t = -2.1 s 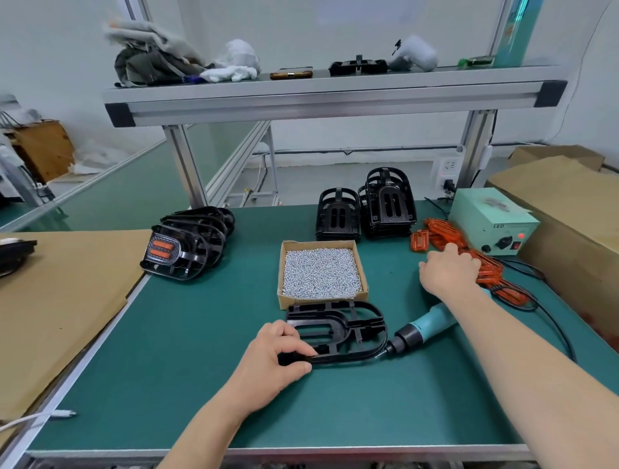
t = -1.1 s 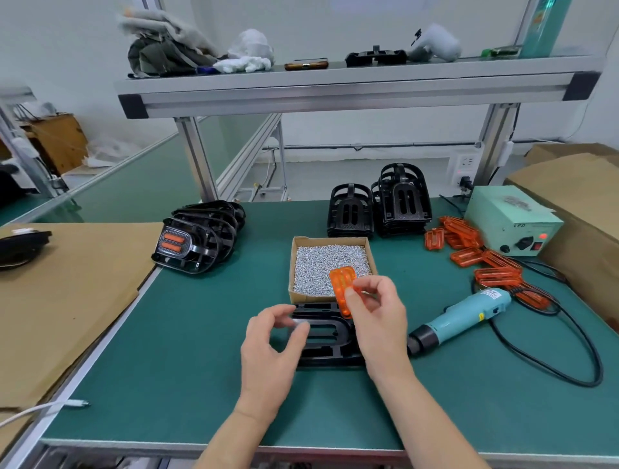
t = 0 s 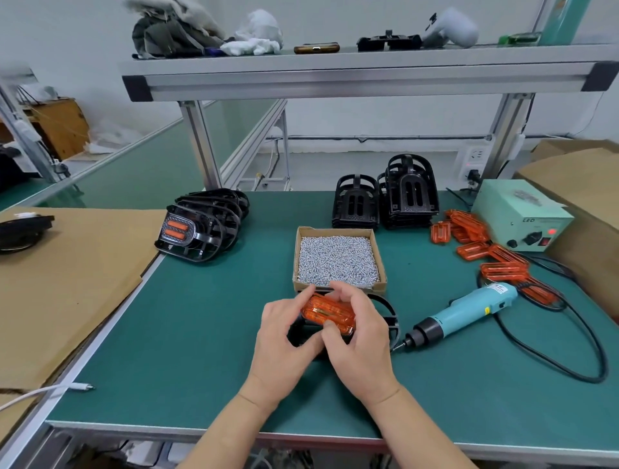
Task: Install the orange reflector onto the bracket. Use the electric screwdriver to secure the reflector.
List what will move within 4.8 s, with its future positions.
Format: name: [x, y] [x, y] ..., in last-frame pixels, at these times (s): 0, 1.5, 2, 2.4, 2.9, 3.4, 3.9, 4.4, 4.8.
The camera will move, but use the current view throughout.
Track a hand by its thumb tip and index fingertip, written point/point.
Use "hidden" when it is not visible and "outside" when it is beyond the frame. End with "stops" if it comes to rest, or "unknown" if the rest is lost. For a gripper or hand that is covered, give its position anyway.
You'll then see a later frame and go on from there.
orange reflector: [329, 313] [342, 296] [316, 315] [320, 323] [320, 324] [325, 323] stops
teal electric screwdriver: [461, 314] [461, 314] [461, 314] [461, 314] [461, 314] [461, 314] [463, 309] [467, 301] [471, 301]
left hand: [328, 332]/[316, 285] [290, 330]/[299, 295] [284, 320]/[302, 304] [296, 320]/[307, 314] [293, 317]/[303, 307] [322, 266]/[323, 261] [313, 258]/[321, 266] [310, 278]/[317, 275] [309, 311]/[308, 309]
right hand: [329, 323]/[329, 284] [362, 297]/[360, 294] [332, 311]/[333, 309] [339, 309]/[335, 310] [334, 310]/[334, 309] [429, 287]/[439, 279] [446, 292]/[505, 284] [448, 291]/[476, 290] [463, 273]/[464, 286]

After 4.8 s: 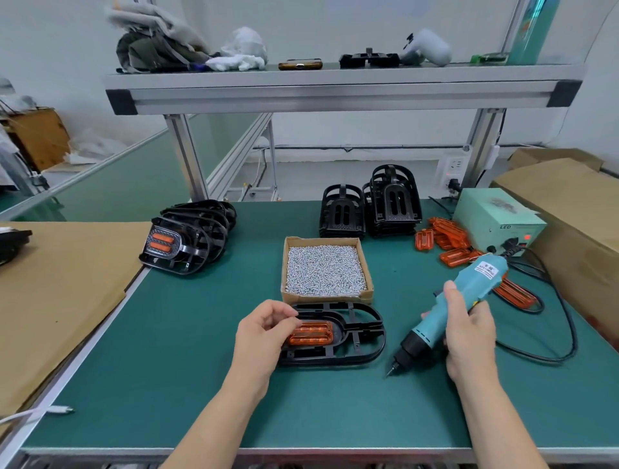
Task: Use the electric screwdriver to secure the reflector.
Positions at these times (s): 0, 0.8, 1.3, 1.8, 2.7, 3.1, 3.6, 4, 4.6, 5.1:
teal electric screwdriver: [452, 308] [446, 268] [447, 270] [445, 272] [444, 277] [452, 275] [435, 261] [405, 247] [381, 244] [361, 244]
left hand: [298, 321]/[297, 319] [327, 334]/[330, 332] [332, 336]/[334, 332] [335, 340]/[335, 335] [327, 337]/[332, 335] [328, 341]/[333, 341] [334, 340]/[309, 291] [326, 337]/[323, 333] [321, 338]/[322, 331] [318, 337]/[319, 332]
right hand: [446, 279]/[448, 292] [425, 234]/[428, 247] [421, 238]/[425, 251] [416, 240]/[422, 255] [419, 246]/[424, 260] [419, 244]/[425, 256] [403, 238]/[413, 251] [374, 233]/[379, 242] [354, 237]/[360, 249] [329, 240]/[341, 254]

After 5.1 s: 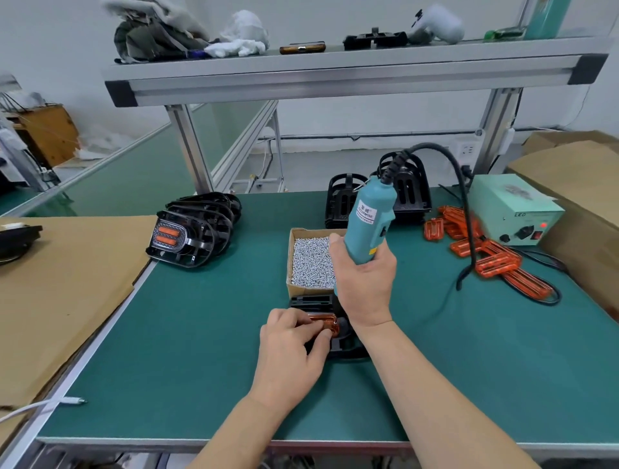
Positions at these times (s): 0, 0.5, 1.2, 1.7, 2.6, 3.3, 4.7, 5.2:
black plastic bracket: [339, 330] [341, 330] [352, 333] stops
orange reflector: [321, 324] [321, 327] [334, 329] stops
teal electric screwdriver: [364, 237] [437, 230] [436, 281] [440, 285] [443, 284] [434, 269] [428, 278] [429, 281]
small silver screw: hidden hidden hidden hidden hidden [350, 321] [341, 318] [333, 320]
left hand: [324, 330]/[325, 325] [325, 331]/[327, 325] [335, 335]/[333, 326] [322, 260]/[332, 252] [329, 273]/[342, 270] [348, 325]/[354, 321] [334, 319]/[347, 304] [334, 320]/[348, 307]
right hand: [334, 232]/[347, 245] [408, 210]/[418, 219] [449, 252]/[429, 261] [443, 253]/[430, 262] [448, 252]/[431, 261] [434, 234]/[424, 246] [420, 247]/[419, 257] [420, 249]/[419, 260]

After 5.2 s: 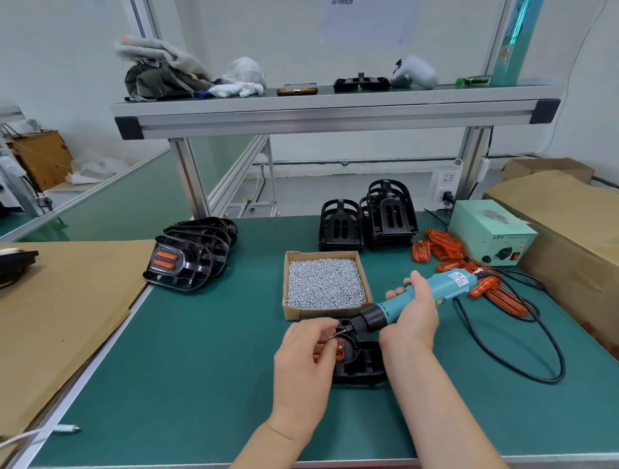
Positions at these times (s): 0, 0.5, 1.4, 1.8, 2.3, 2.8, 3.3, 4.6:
orange reflector: [331, 351] [331, 351] [331, 351] [331, 351] [318, 350] [316, 347] stops
teal electric screwdriver: [416, 300] [417, 297] [414, 298] [410, 299] [408, 287] [376, 261] [349, 259] [338, 261]
small silver screw: [327, 339] [334, 333] [334, 336] [333, 339] [325, 340] [312, 339] hidden hidden
left hand: [329, 339]/[341, 326] [331, 332]/[336, 333] [328, 341]/[337, 342] [329, 346]/[335, 344] [332, 378]/[310, 319] [333, 379]/[310, 333] [333, 381]/[307, 338] [332, 380]/[305, 345]
right hand: [407, 270]/[407, 280] [407, 269]/[408, 278] [401, 270]/[403, 280] [398, 273]/[400, 280] [394, 263]/[398, 269] [355, 245]/[364, 255] [323, 251]/[330, 258] [309, 255]/[313, 263]

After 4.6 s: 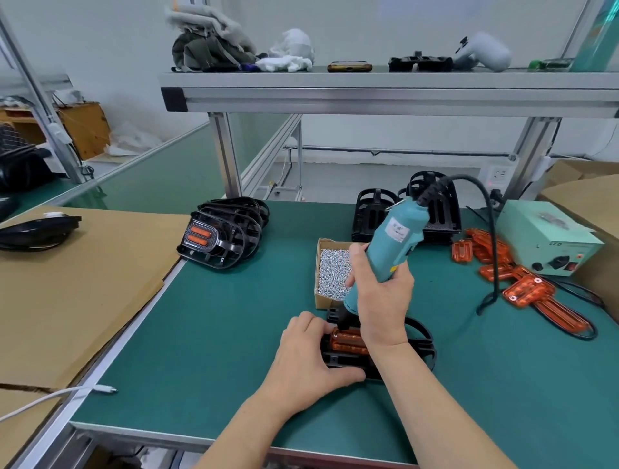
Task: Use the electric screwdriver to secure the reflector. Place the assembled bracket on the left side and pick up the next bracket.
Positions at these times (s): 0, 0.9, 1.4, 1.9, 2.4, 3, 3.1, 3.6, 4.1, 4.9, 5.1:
black plastic bracket: [375, 348] [376, 346] [377, 345] [379, 346] [373, 343] [377, 314] [373, 302] [354, 297] [353, 280] [287, 263] [245, 252]
orange reflector: [350, 342] [355, 342] [355, 341] [356, 342] [352, 338] [342, 316] [340, 312] [332, 296] [334, 275] [268, 259] [226, 249]
teal electric screwdriver: [387, 253] [500, 316] [494, 313] [497, 319] stops
left hand: [365, 375]/[337, 335] [363, 373]/[338, 332] [363, 372]/[339, 331] [363, 374]/[340, 333] [357, 369]/[355, 350] [366, 318]/[364, 303] [362, 296]/[358, 287] [320, 297]/[316, 276] [306, 291]/[307, 297] [264, 288]/[275, 294] [222, 281]/[232, 285]
right hand: [353, 244]/[358, 253] [505, 297]/[505, 305] [485, 312]/[487, 310] [451, 320]/[446, 320] [406, 308]/[400, 303] [420, 309]/[397, 305] [408, 318]/[394, 306] [395, 312]/[390, 302] [394, 309]/[386, 301] [386, 313]/[381, 304] [385, 314]/[380, 305]

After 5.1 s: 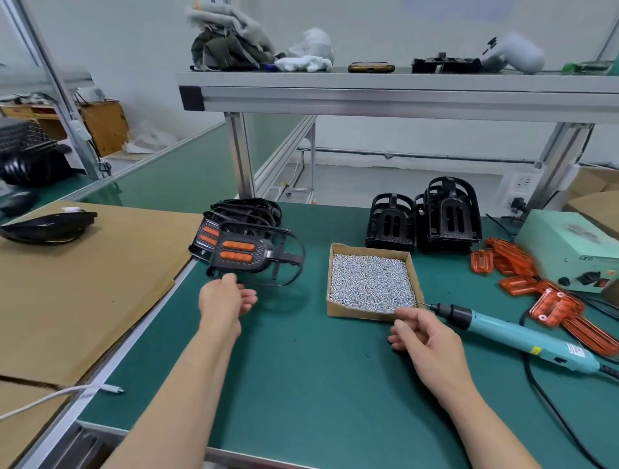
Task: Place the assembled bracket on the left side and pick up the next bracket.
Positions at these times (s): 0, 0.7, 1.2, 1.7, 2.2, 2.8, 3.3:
black plastic bracket: [255, 254] [213, 251] [215, 260] stops
orange reflector: [237, 250] [198, 248] [200, 255] stops
left hand: [231, 282]/[242, 288] [198, 264]/[205, 280] [213, 276]/[208, 286] [218, 278]/[211, 273] [255, 283]/[251, 290] [301, 289]/[296, 314] [301, 288]/[296, 312]
right hand: [398, 325]/[394, 315] [399, 325]/[392, 315] [397, 325]/[391, 315] [400, 328]/[392, 316] [400, 329]/[391, 317] [453, 240]/[447, 241] [449, 235]/[446, 240]

